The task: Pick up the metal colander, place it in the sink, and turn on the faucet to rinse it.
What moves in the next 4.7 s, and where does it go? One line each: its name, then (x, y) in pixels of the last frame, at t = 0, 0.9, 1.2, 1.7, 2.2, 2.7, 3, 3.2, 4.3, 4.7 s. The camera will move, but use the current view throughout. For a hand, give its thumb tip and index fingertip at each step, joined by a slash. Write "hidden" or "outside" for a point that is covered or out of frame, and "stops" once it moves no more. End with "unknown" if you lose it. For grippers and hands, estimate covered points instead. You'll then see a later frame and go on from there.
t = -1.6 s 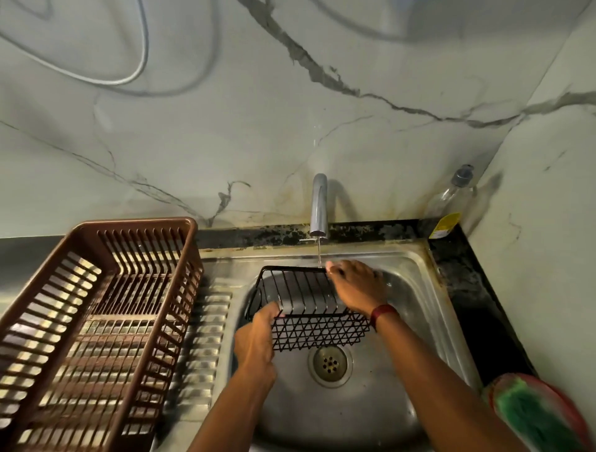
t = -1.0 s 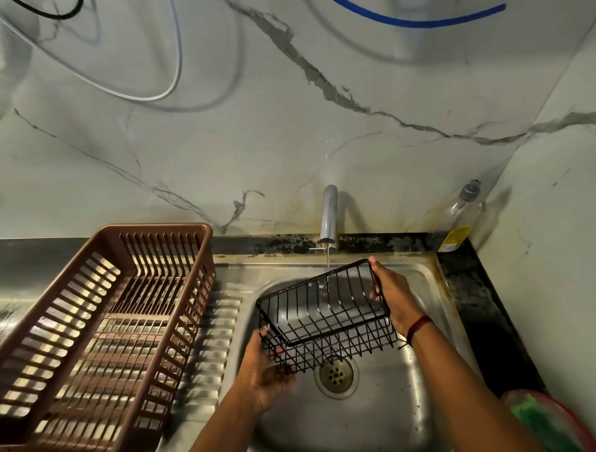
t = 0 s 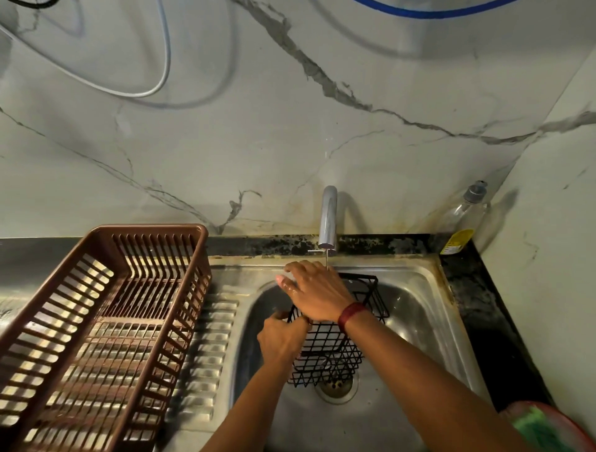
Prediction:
black wire basket colander: (332, 328) (329, 335) (318, 340) (322, 331) (314, 321) (316, 324) (313, 314) (313, 317) (308, 315) (306, 320)
left hand: (308, 316)/(296, 316) (306, 325)/(305, 333) (298, 332)/(294, 332) (276, 328)/(291, 336) (295, 285)/(262, 273) (306, 310)/(266, 283) (300, 316)/(257, 276) (297, 318)/(256, 277) (273, 329)/(265, 314) (258, 346)/(272, 347)
right hand: (279, 277)/(287, 272) (288, 286)/(295, 267) (319, 280)/(325, 270) (349, 265)/(340, 284) (351, 253)/(344, 276) (313, 257)/(312, 272) (331, 266)/(320, 266) (345, 282)/(336, 281) (326, 274)/(322, 276) (364, 276)/(352, 283)

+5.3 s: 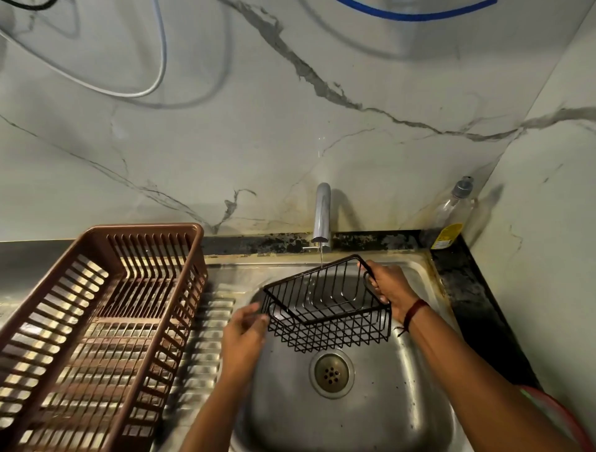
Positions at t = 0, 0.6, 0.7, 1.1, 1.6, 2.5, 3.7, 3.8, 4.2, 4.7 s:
black wire basket colander: (327, 305) (316, 308) (315, 317) (310, 316) (315, 321) (324, 315) (307, 303) (306, 300) (293, 299) (311, 311)
left hand: (274, 319)/(267, 305) (301, 293)/(273, 291) (299, 295)/(272, 297) (296, 313)/(278, 309) (300, 315)/(307, 323) (295, 311)/(321, 335) (284, 317)/(320, 325) (285, 317)/(323, 321) (279, 320)/(304, 329) (297, 323)/(327, 332)
right hand: (362, 259)/(364, 275) (308, 246)/(312, 261) (291, 258)/(295, 258) (328, 267)/(330, 260) (303, 267)/(306, 255) (313, 280)/(333, 246) (312, 314)/(326, 277) (305, 333)/(309, 293) (323, 313)/(338, 279) (316, 308)/(330, 272)

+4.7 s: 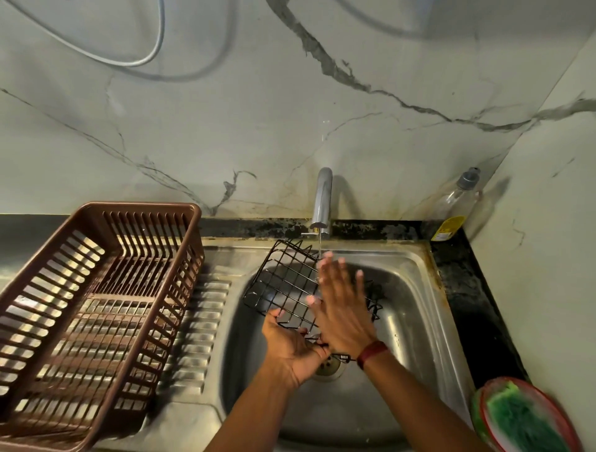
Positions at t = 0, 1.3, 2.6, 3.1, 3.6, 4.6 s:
black wire basket colander: (306, 297) (283, 316) (257, 311) (260, 312) (301, 330) (315, 365)
chrome faucet handle: (312, 234) (312, 234) (320, 226) stops
left hand: (292, 308)/(321, 319) (261, 337)/(267, 320) (238, 340)/(242, 320) (243, 327)/(245, 322) (278, 337)/(273, 327) (283, 366)/(285, 354)
right hand: (311, 294)/(327, 259) (367, 303)/(357, 311) (314, 233)/(322, 230) (339, 269)/(339, 257) (387, 324)/(374, 335) (401, 372)/(392, 361)

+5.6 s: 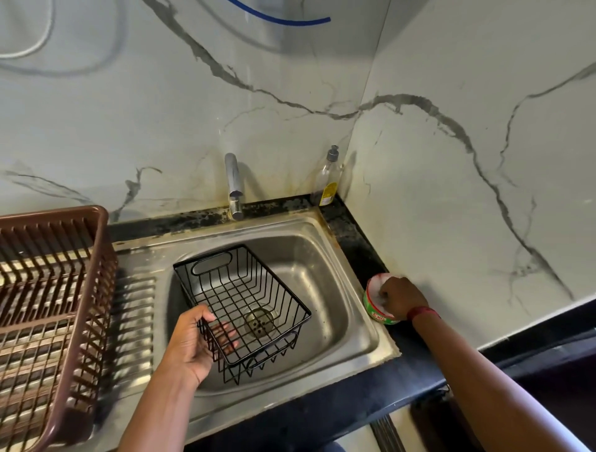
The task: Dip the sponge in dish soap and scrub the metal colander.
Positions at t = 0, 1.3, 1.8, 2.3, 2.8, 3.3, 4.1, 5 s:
black wire basket colander: (241, 310) (252, 289) (252, 292) (249, 292) (253, 293) (251, 293) (250, 293) (254, 296)
green scrub sponge: (389, 296) (390, 295) (386, 290) (385, 284) (383, 292) (385, 290) (381, 288) (392, 284)
left hand: (218, 321)/(216, 314) (231, 296)/(227, 289) (233, 298)/(229, 290) (230, 298)/(223, 291) (233, 298)/(223, 290) stops
right hand: (379, 302)/(380, 297) (386, 294)/(385, 293) (398, 293)/(391, 289) (386, 294)/(386, 289) (397, 293)/(379, 285) (389, 301)/(382, 286) (384, 293)/(381, 277) (386, 288)/(389, 291)

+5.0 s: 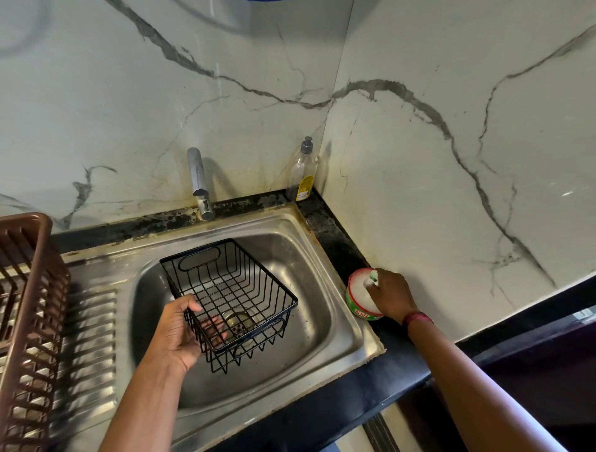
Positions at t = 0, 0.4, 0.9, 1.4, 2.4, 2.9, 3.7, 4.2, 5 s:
black wire basket colander: (228, 303) (230, 303) (230, 301) (235, 300) (231, 292) (233, 294) (232, 295) (224, 295) (214, 296)
green scrub sponge: (373, 279) (361, 270) (297, 254) (225, 248) (217, 240) (183, 256) (226, 237) (179, 270) (178, 308)
left hand: (206, 311)/(196, 301) (206, 313)/(205, 301) (203, 315)/(200, 308) (206, 318)/(200, 312) (221, 315)/(180, 281) (215, 316)/(187, 282) (208, 317)/(185, 281) (188, 296)/(192, 278) (173, 278)/(194, 292)
right hand: (368, 283)/(371, 287) (356, 263)/(354, 267) (310, 240)/(293, 248) (232, 248)/(229, 247) (212, 249)/(216, 237) (193, 261)/(186, 252) (220, 245)/(226, 238) (188, 275)/(174, 270) (182, 307)/(171, 307)

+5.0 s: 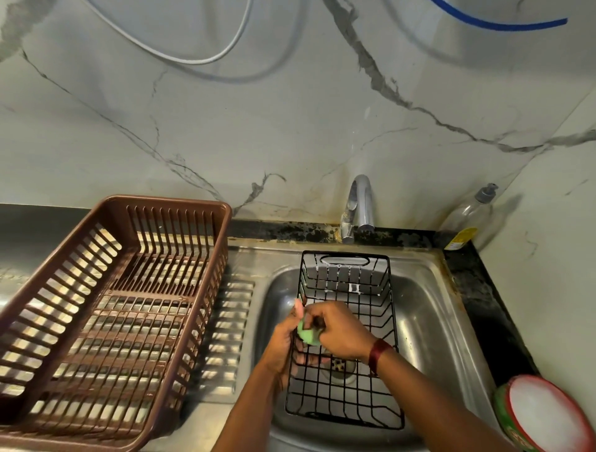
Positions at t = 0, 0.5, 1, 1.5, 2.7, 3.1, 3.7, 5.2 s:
black wire basket colander: (346, 336) (345, 334) (338, 324) (340, 321) (337, 316) (329, 316) (323, 314) (333, 332)
green scrub sponge: (308, 332) (305, 328) (330, 317) (307, 391) (346, 403) (319, 376) (336, 390) (355, 277)
left hand: (315, 303)/(325, 320) (312, 302)/(322, 316) (297, 295)/(320, 309) (296, 295)/(318, 299) (296, 291)/(302, 297) (295, 290)/(291, 284) (294, 293)/(282, 280) (328, 295)/(290, 272)
right hand: (313, 332)/(303, 329) (313, 337)/(304, 335) (334, 323)/(333, 320) (316, 379)/(313, 392) (355, 371)/(352, 392) (328, 366)/(313, 377) (344, 375)/(334, 387) (350, 296)/(352, 295)

